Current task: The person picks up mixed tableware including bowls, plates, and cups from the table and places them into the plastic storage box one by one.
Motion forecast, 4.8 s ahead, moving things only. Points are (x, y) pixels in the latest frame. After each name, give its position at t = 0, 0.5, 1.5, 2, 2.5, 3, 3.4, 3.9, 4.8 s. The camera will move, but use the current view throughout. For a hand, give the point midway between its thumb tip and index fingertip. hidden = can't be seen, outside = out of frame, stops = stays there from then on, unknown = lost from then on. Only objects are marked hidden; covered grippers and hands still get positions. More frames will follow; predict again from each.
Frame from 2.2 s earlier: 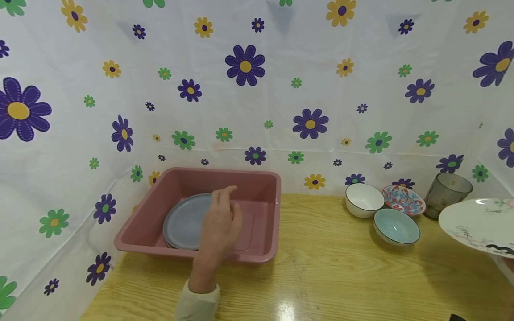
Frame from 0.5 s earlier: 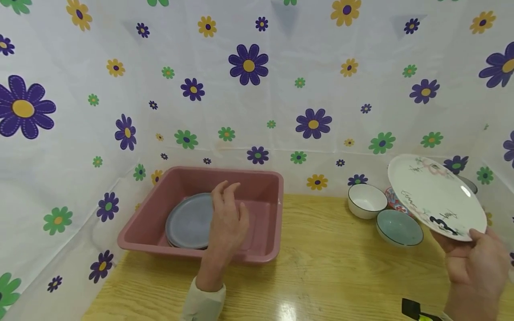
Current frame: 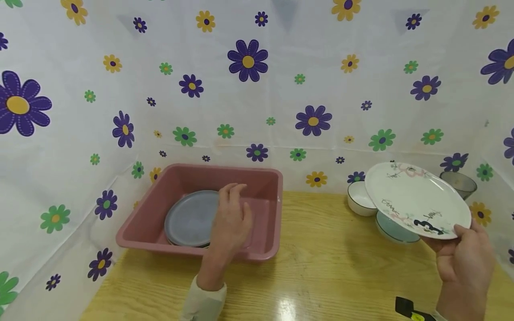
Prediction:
white plate with floral and cartoon print: hidden hidden (358, 200) (343, 203) (337, 208) (333, 213) (331, 217) (329, 217) (323, 218)
left hand: (240, 193) (247, 195) (258, 197) (266, 197) (274, 200) (278, 204) (276, 205) (275, 204) (270, 204)

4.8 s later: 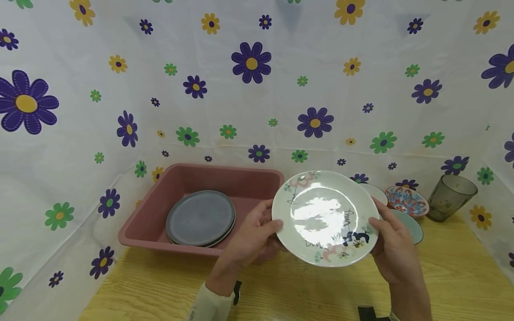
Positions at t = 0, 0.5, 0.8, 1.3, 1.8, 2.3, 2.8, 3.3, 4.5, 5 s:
white plate with floral and cartoon print: (325, 218) (318, 216) (310, 213) (294, 208) (281, 208) (266, 202) (246, 191) (235, 188) (203, 188) (199, 192)
left hand: (273, 204) (265, 203) (259, 200) (245, 197) (233, 196) (221, 192) (205, 188) (196, 187) (177, 193) (177, 196)
right hand: (356, 202) (345, 200) (338, 197) (323, 193) (311, 193) (299, 201) (288, 214) (275, 222) (267, 228) (266, 228)

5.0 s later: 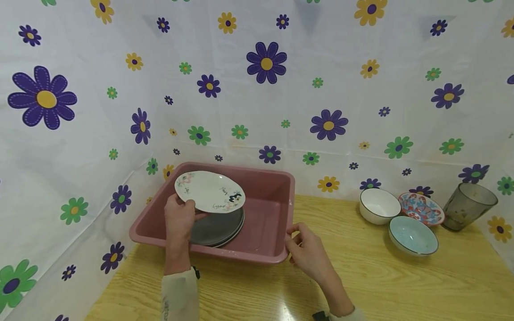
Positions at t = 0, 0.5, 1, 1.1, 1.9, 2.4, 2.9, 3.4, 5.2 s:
white plate with floral and cartoon print: (210, 192) (210, 197) (209, 200) (207, 203) (201, 206) (201, 208) (203, 213) (205, 217) (205, 219)
left hand: (188, 195) (188, 197) (183, 202) (183, 203) (177, 212) (176, 216) unknown

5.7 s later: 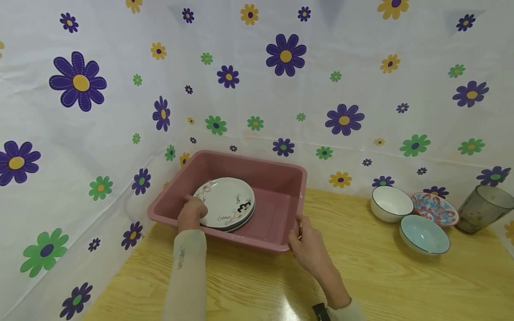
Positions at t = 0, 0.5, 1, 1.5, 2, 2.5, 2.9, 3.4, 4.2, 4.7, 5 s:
left hand: (189, 200) (190, 199) (190, 189) (191, 177) (195, 172) (203, 173) (212, 173) (221, 175) (226, 176) stops

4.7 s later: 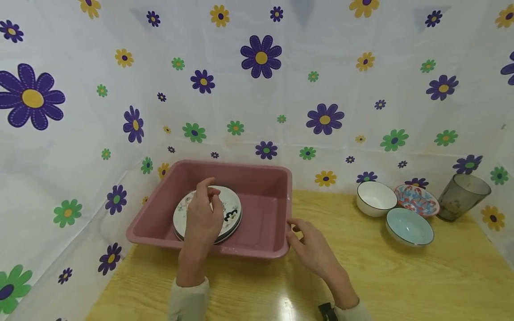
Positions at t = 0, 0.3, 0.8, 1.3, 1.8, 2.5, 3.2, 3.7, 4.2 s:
left hand: (211, 186) (210, 186) (214, 187) (232, 191) (240, 193) (244, 194) (243, 196) stops
right hand: (277, 222) (279, 223) (311, 215) (377, 204) (442, 222) (427, 228) (407, 230) unknown

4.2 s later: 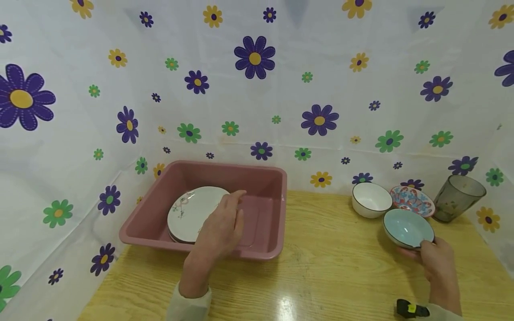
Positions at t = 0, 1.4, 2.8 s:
light blue bowl: hidden (400, 210) (330, 228)
left hand: (237, 199) (246, 202) (283, 217)

